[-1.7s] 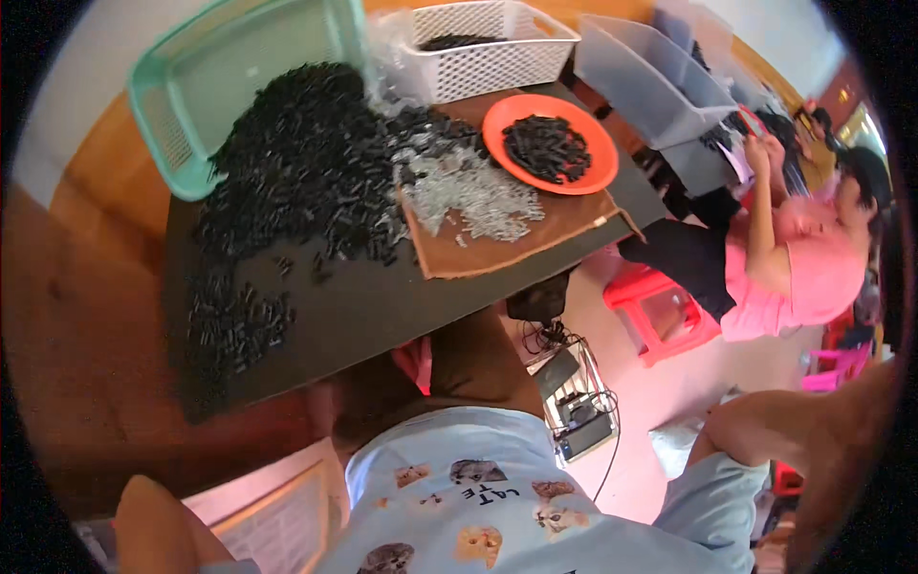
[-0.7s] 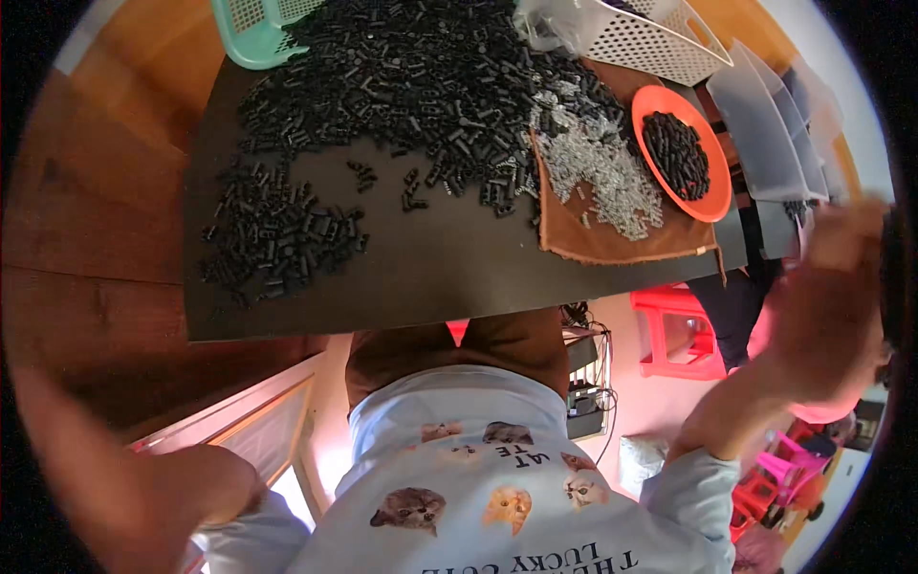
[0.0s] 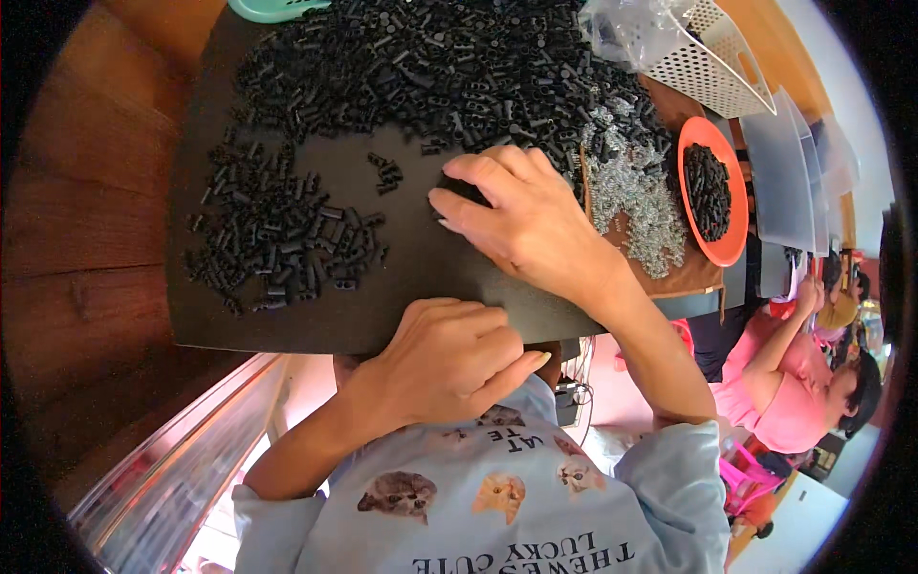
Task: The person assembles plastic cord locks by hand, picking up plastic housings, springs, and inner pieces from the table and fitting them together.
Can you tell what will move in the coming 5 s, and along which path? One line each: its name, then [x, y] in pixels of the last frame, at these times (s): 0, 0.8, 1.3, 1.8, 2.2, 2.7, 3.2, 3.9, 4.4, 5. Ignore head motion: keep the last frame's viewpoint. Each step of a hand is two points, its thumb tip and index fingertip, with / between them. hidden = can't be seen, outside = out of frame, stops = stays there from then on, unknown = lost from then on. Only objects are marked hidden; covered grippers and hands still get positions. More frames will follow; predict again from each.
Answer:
black cord lock housing: hidden hidden [551, 244] [554, 259] [520, 277] [507, 292] [486, 292] [456, 292] [431, 278] [456, 287]
small metal spring: hidden [476, 197] [476, 197] [476, 197] [476, 197] [476, 197] [476, 197] [476, 225] [476, 251] [474, 267]
left hand: [529, 356]/[484, 365] [526, 356]/[479, 363] [519, 356]/[475, 362] [505, 281]/[510, 287] [503, 264]/[525, 277] [477, 266]/[509, 284] [498, 291]/[507, 323] [428, 276]/[455, 294] [400, 257]/[438, 281] [428, 259]/[459, 283]
right hand: [472, 228]/[451, 200] [596, 209]/[594, 179] [570, 261]/[570, 237] [556, 270]/[567, 248] [538, 296]/[547, 261] [521, 310]/[529, 279] [523, 336]/[527, 302] [488, 226]/[488, 209] [505, 263]/[502, 250] [488, 282]/[493, 273]

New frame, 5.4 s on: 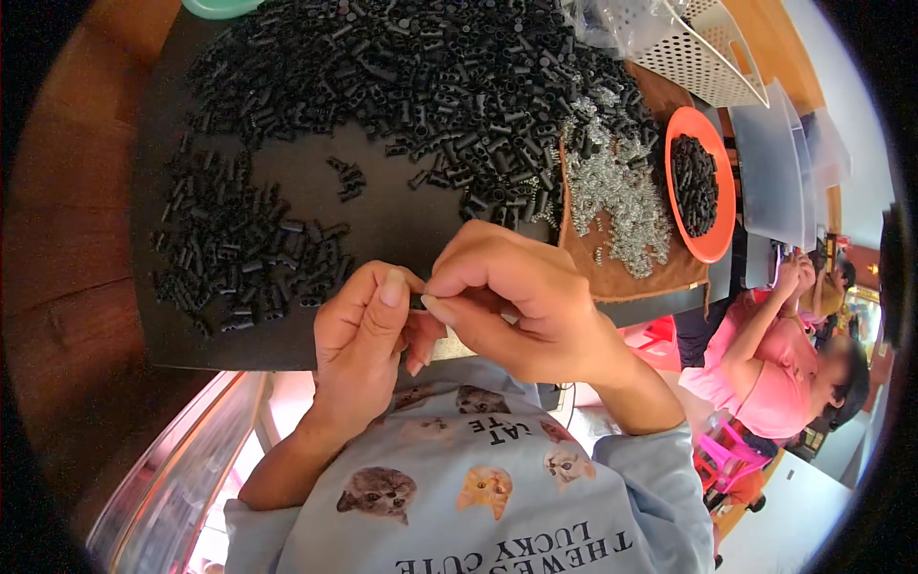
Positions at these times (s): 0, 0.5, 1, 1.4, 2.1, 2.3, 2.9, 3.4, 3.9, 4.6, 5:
black cord lock housing: [416, 301] [421, 294] [433, 324] [431, 308] [475, 286] [478, 287] [479, 292] [487, 300] [486, 307] [497, 305] [499, 321]
black cord lock plunger: hidden hidden hidden [429, 183] [515, 268] [526, 272] [504, 291] [513, 302] [508, 312] [510, 308] [515, 333]
left hand: [382, 274]/[424, 295] [391, 288]/[429, 302] [406, 310]/[438, 320] [403, 297]/[434, 311] [445, 262]/[479, 288] [449, 265]/[482, 289] [450, 266]/[480, 287] [457, 270]/[482, 295] [461, 271]/[483, 303] [470, 274]/[487, 306] [475, 286]/[489, 318]
right hand: [444, 305]/[441, 295] [434, 310]/[433, 289] [384, 216]/[379, 199] [446, 190]/[441, 181] [521, 280]/[529, 266] [527, 289]/[541, 269] [519, 305]/[528, 292] [533, 315]/[538, 309] [532, 329]/[529, 320] [535, 324]/[528, 314] [528, 337]/[529, 321]

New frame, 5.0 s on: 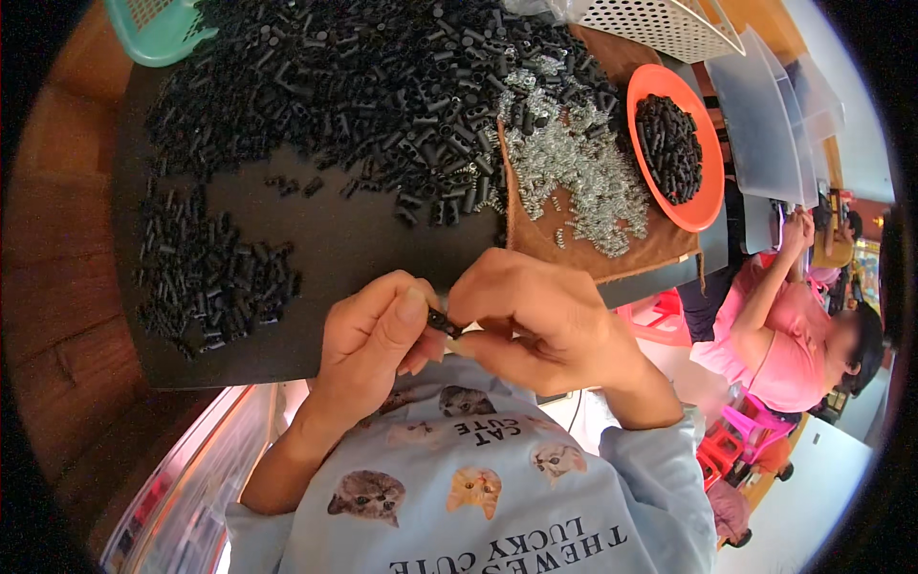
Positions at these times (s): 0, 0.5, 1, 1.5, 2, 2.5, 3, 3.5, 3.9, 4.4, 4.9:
black cord lock housing: [438, 320] [428, 311] [450, 351] [437, 358] hidden hidden hidden hidden hidden hidden hidden
black cord lock plunger: [453, 331] [453, 348] [452, 364] [438, 372] hidden hidden hidden hidden hidden hidden hidden
left hand: [406, 287]/[435, 317] [400, 276]/[432, 313] [439, 309]/[430, 359] [426, 323]/[413, 362] [408, 301]/[420, 359] [438, 337]/[431, 361] [412, 331]/[407, 361] [365, 294]/[391, 315] [410, 240]/[402, 217] [402, 236]/[397, 217] [384, 232]/[386, 209]
right hand: [473, 334]/[463, 319] [468, 351]/[451, 317] [449, 355]/[473, 327] [449, 366]/[475, 341] [585, 240]/[611, 216] [578, 215]/[575, 193] [389, 206]/[380, 190] [440, 258]/[438, 248] [515, 255]/[525, 244] [518, 262]/[523, 255] [496, 268]/[485, 251]

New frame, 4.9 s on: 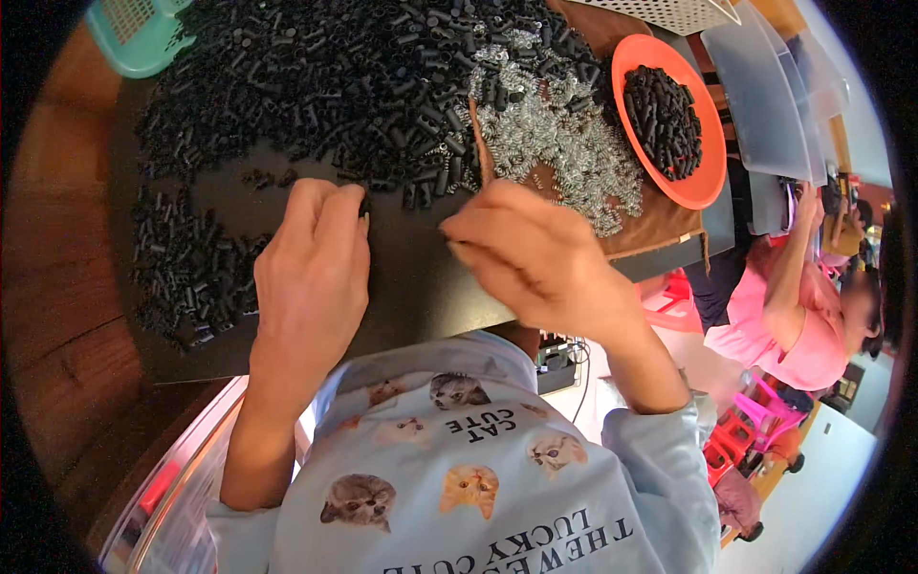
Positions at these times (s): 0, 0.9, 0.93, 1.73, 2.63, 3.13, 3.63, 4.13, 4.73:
black cord lock housing: hidden [376, 272] [378, 271] [396, 302] [422, 290] [406, 278] [398, 293] [335, 307] [350, 295]
small metal spring: hidden hidden hidden hidden hidden [448, 262] [401, 299] [342, 311] [356, 296]
left hand: [358, 220]/[357, 197] [347, 232]/[361, 199] [349, 231]/[363, 200] [369, 256]/[410, 287] [393, 266]/[421, 289] [369, 245]/[409, 282] [367, 252]/[412, 280] [307, 288]/[345, 303] [318, 272]/[352, 291]
right hand: [472, 251]/[456, 234] [407, 297]/[386, 241] [409, 300]/[389, 242] [422, 325]/[417, 277] [552, 195]/[560, 188] [472, 268]/[471, 259] [427, 304]/[424, 284] [492, 276]/[482, 255] [426, 229]/[436, 221]

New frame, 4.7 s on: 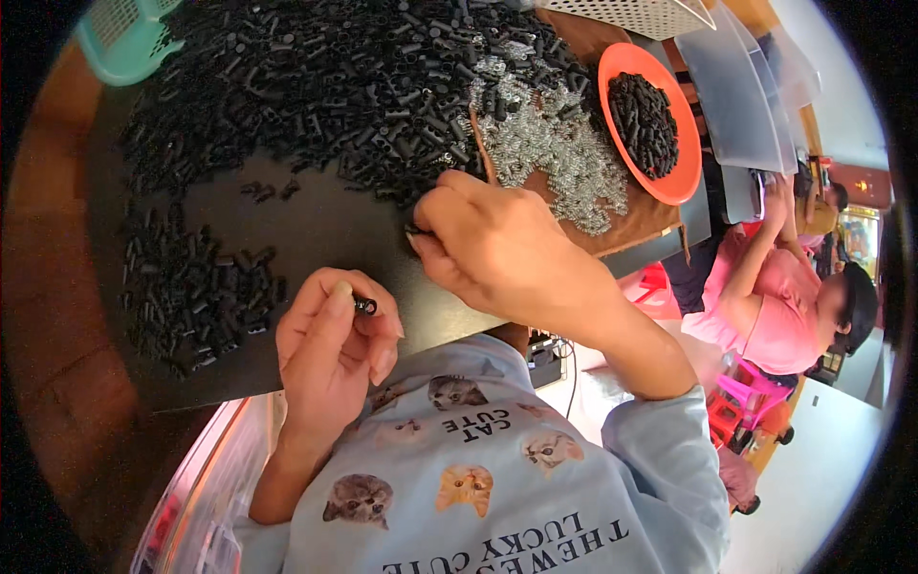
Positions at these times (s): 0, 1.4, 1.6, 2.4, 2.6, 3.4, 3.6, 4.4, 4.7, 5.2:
black cord lock housing: [364, 306] [400, 280] [401, 280] [417, 297] [420, 293] [416, 302] [420, 301] [425, 312] [426, 310] [432, 314]
small metal spring: [370, 307] [406, 281] [407, 281] hidden hidden hidden hidden hidden hidden hidden
black cord lock plunger: [413, 230] [441, 268] [440, 275] [431, 303] [432, 299] [430, 308] [434, 308] [443, 321] stops
left hand: [330, 285]/[366, 302] [360, 263]/[397, 284] [364, 264]/[400, 280] [381, 273]/[414, 288] [389, 266]/[413, 292] [383, 278]/[415, 291] [385, 277]/[416, 289] [395, 293]/[421, 299] [397, 295]/[420, 298] [408, 298]/[427, 302]
right hand: [432, 237]/[442, 228] [460, 277]/[449, 262] [459, 282]/[458, 274] [461, 322]/[448, 309] [462, 331]/[447, 310] [461, 314]/[449, 309] [461, 315]/[451, 307] [461, 326]/[456, 312] [460, 332]/[458, 318] [461, 342]/[453, 310]

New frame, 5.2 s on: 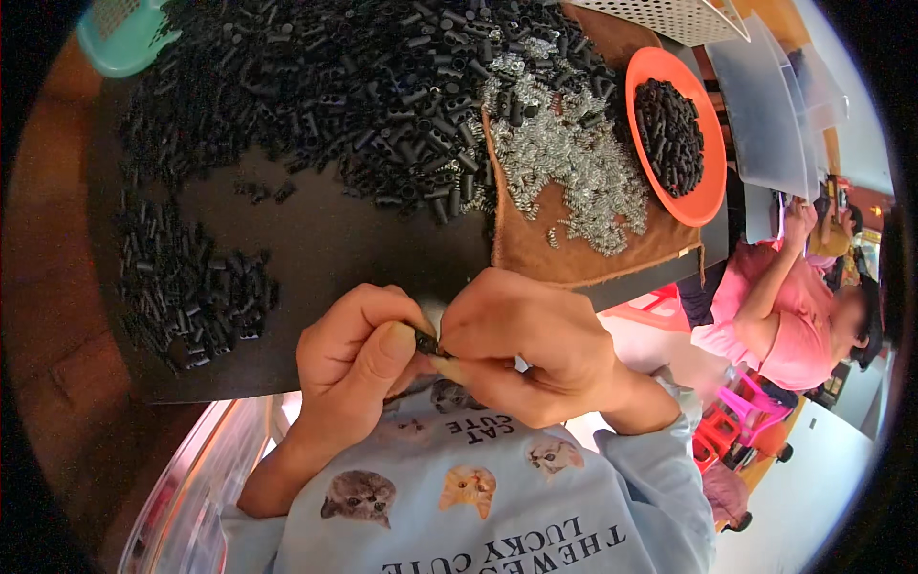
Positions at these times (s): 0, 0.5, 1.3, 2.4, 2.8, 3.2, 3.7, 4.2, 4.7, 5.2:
orange plastic plate: [676, 136] [676, 136] [676, 136] [709, 132] [755, 20] outside [714, 105] [677, 110] stops
black cord lock housing: [426, 343] [436, 399] hidden hidden hidden hidden hidden hidden hidden hidden
black cord lock plunger: [442, 352] [436, 418] hidden hidden hidden hidden hidden hidden hidden hidden
left hand: [400, 326]/[423, 326] [449, 366]/[428, 389] [433, 295]/[444, 357] [424, 292]/[431, 336] [425, 297]/[436, 341] [424, 301]/[435, 346] [430, 308]/[441, 347] [450, 334]/[453, 355] [418, 367]/[409, 365] [400, 357]/[399, 353]
right hand: [457, 372]/[448, 343] [465, 404]/[488, 378] [688, 172]/[701, 146] [732, 223]/[757, 211] [815, 77]/[822, 77] unknown

